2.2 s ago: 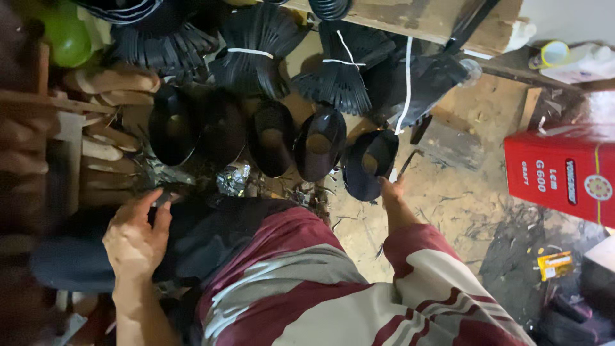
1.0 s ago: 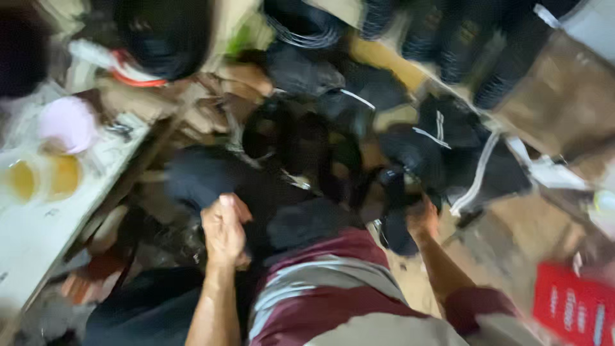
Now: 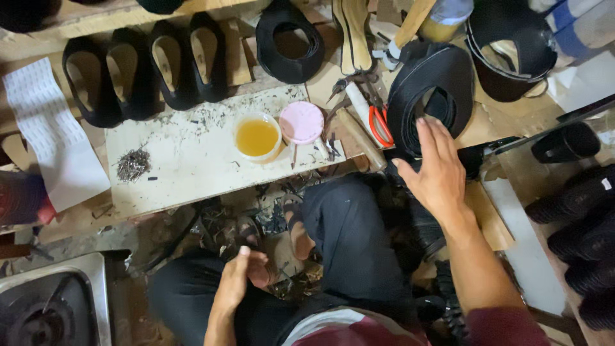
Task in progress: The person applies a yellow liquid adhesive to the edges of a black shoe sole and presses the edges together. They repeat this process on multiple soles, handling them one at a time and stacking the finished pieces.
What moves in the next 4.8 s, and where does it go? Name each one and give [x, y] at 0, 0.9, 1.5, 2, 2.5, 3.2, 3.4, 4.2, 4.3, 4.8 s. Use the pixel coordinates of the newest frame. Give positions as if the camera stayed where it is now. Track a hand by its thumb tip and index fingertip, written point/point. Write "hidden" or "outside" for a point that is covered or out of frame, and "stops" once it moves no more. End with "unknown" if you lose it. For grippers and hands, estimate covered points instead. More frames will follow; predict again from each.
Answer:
nested stack of black shoe uppers: [430, 96] [452, 138] [234, 187] [101, 141] [117, 135] [123, 145] stops
black shoe upper with grey lining: hidden hidden hidden hidden hidden hidden hidden [94, 241] [89, 287] [269, 285]
left hand: [245, 242]/[266, 254] [301, 243]/[303, 226] [260, 257]/[253, 220] [73, 181]/[102, 157] [127, 202]/[104, 194] [119, 206]/[121, 199] [122, 204]/[123, 196] [128, 234]/[122, 236] [152, 242]/[149, 250] [262, 244]/[265, 240]
right hand: [399, 162]/[423, 120] [427, 221]/[470, 204] [290, 267]/[289, 255] [312, 257]/[303, 229] [320, 264]/[306, 238] [317, 272]/[300, 249] [318, 273]/[302, 251] [319, 270]/[304, 249] [316, 266]/[304, 246] [297, 233]/[293, 213]

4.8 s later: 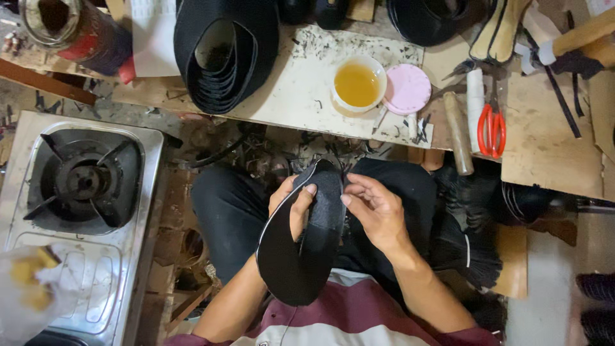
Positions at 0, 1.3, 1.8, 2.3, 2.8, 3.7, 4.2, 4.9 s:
black shoe upper with grey lining: [301, 234] [284, 229] [262, 207] [255, 193] [274, 179] [262, 191] [264, 196] [263, 196]
left hand: [309, 193]/[313, 192] [331, 206]/[328, 193] [299, 189]/[300, 165] [292, 182]/[294, 157] [305, 180]/[313, 156] [297, 190]/[312, 162] [294, 180]/[293, 145] [303, 178]/[304, 145]
right hand: [346, 199]/[349, 178] [347, 196]/[350, 176] [346, 141]/[359, 116] [359, 119]/[372, 108] [355, 178]/[324, 164] [352, 196]/[323, 183] [350, 123]/[357, 90] [340, 188]/[316, 171]

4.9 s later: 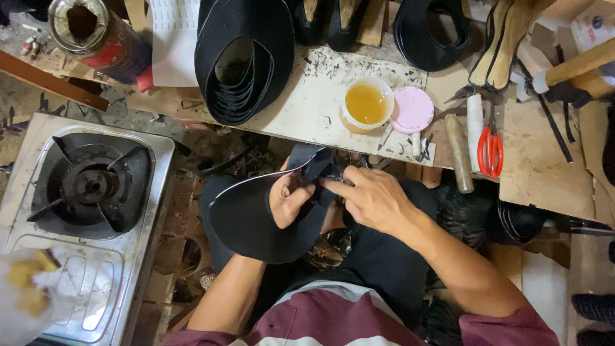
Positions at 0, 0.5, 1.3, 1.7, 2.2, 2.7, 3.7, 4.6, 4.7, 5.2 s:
black shoe upper with grey lining: [272, 207] [270, 207] [264, 208] [276, 213] [324, 204] [294, 208] [296, 219] [299, 222] [292, 232] [238, 228]
left hand: [312, 190]/[314, 158] [297, 185]/[297, 155] [297, 186]/[295, 152] [305, 182]/[308, 153] [312, 193]/[320, 161] [312, 188]/[316, 160] [309, 180]/[305, 162] [314, 190]/[309, 180] [308, 185]/[312, 186] [296, 191]/[300, 184]
right hand: [346, 201]/[324, 184] [363, 183]/[350, 168] [362, 140]/[370, 114] [340, 200]/[322, 180] [334, 217]/[325, 204] [344, 209]/[325, 192] [326, 203]/[335, 170] [327, 192]/[336, 161] [329, 188]/[337, 157] [359, 131]/[372, 110]

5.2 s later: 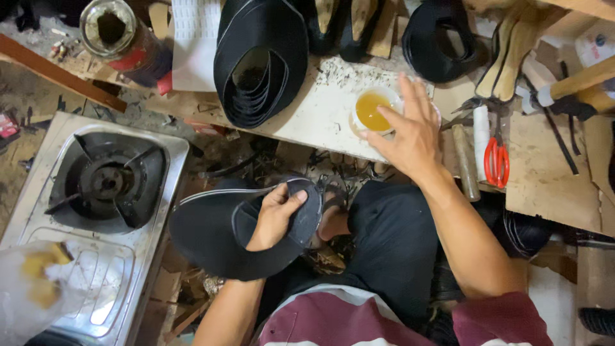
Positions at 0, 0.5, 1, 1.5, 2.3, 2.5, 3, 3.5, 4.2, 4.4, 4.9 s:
black shoe upper with grey lining: [246, 228] [249, 188] [267, 190] [299, 216] [302, 209] [290, 226] [266, 235] [281, 238] [298, 222] [305, 206] [281, 207]
left hand: [304, 194]/[308, 187] [312, 181]/[317, 174] [318, 188]/[327, 182] [319, 188]/[330, 182] [315, 181]/[329, 179] [313, 185]/[319, 177] [304, 184]/[314, 187] [315, 178]/[315, 188] [304, 163]/[305, 157] [279, 149]/[281, 141] [284, 148]/[283, 144]
right hand: [367, 137]/[380, 118] [348, 202]/[341, 182] [352, 196]/[334, 180] [357, 196]/[337, 180] [354, 198]/[337, 191] [379, 156]/[376, 139] [362, 165]/[364, 153] [353, 194]/[336, 183] [348, 201]/[339, 193] [373, 158]/[367, 141] [367, 142]/[378, 137]

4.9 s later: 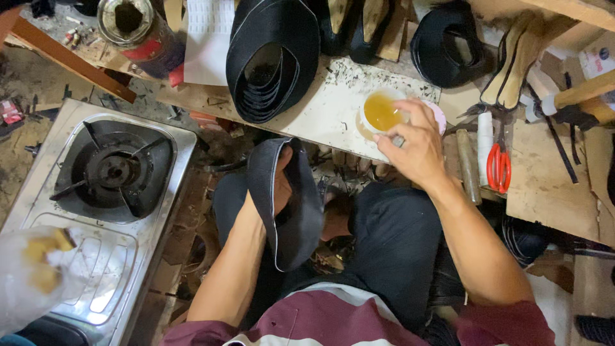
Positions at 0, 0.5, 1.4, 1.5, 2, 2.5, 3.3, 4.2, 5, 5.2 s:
black shoe upper with grey lining: [286, 202] [311, 207] [290, 204] [293, 207] [297, 203] [302, 204] [293, 195] [286, 194] [275, 207] [272, 207]
left hand: [292, 144]/[290, 140] [321, 153]/[320, 143] [317, 176]/[317, 189] [317, 177]/[317, 187] [320, 181]/[332, 183] [322, 176]/[334, 174] [324, 195]/[310, 205] [320, 194]/[304, 208] [318, 189]/[328, 186] [313, 189]/[322, 186]
right hand: [374, 142]/[385, 137] [356, 173]/[338, 157] [371, 139]/[383, 111] [372, 141]/[384, 113] [358, 197]/[342, 181] [365, 197]/[349, 190] [382, 144]/[390, 133] [366, 207]/[349, 201] [380, 146]/[388, 127] [379, 157]/[383, 149]

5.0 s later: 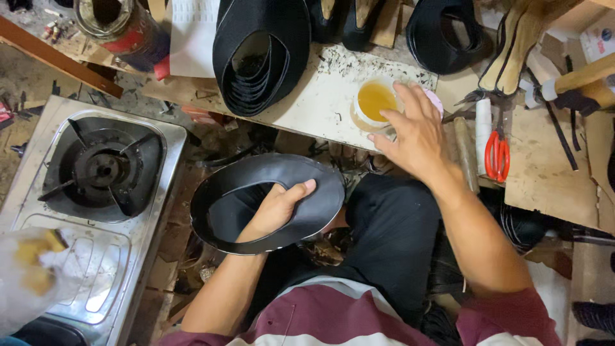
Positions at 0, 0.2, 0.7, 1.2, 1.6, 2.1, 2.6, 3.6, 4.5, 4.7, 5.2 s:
black shoe upper with grey lining: [268, 203] [265, 203] [270, 204] [265, 204] [276, 200] [284, 208] [287, 206] [308, 205] [297, 193] [296, 195] [303, 195]
left hand: [312, 183]/[322, 180] [306, 183]/[315, 180] [315, 187]/[327, 182] [310, 177]/[318, 172] [290, 167]/[297, 169] [305, 168]/[316, 161] [301, 162]/[316, 159] [325, 188]/[335, 185] [319, 180]/[310, 196] [314, 179]/[307, 196] [324, 180]/[316, 195]
right hand: [375, 137]/[383, 117] [374, 149]/[378, 140] [363, 192]/[338, 184] [360, 196]/[343, 192] [374, 136]/[376, 112] [365, 160]/[360, 148] [361, 178]/[342, 172] [357, 175]/[338, 162] [360, 160]/[359, 135] [375, 131]/[384, 117] [358, 188]/[336, 174]

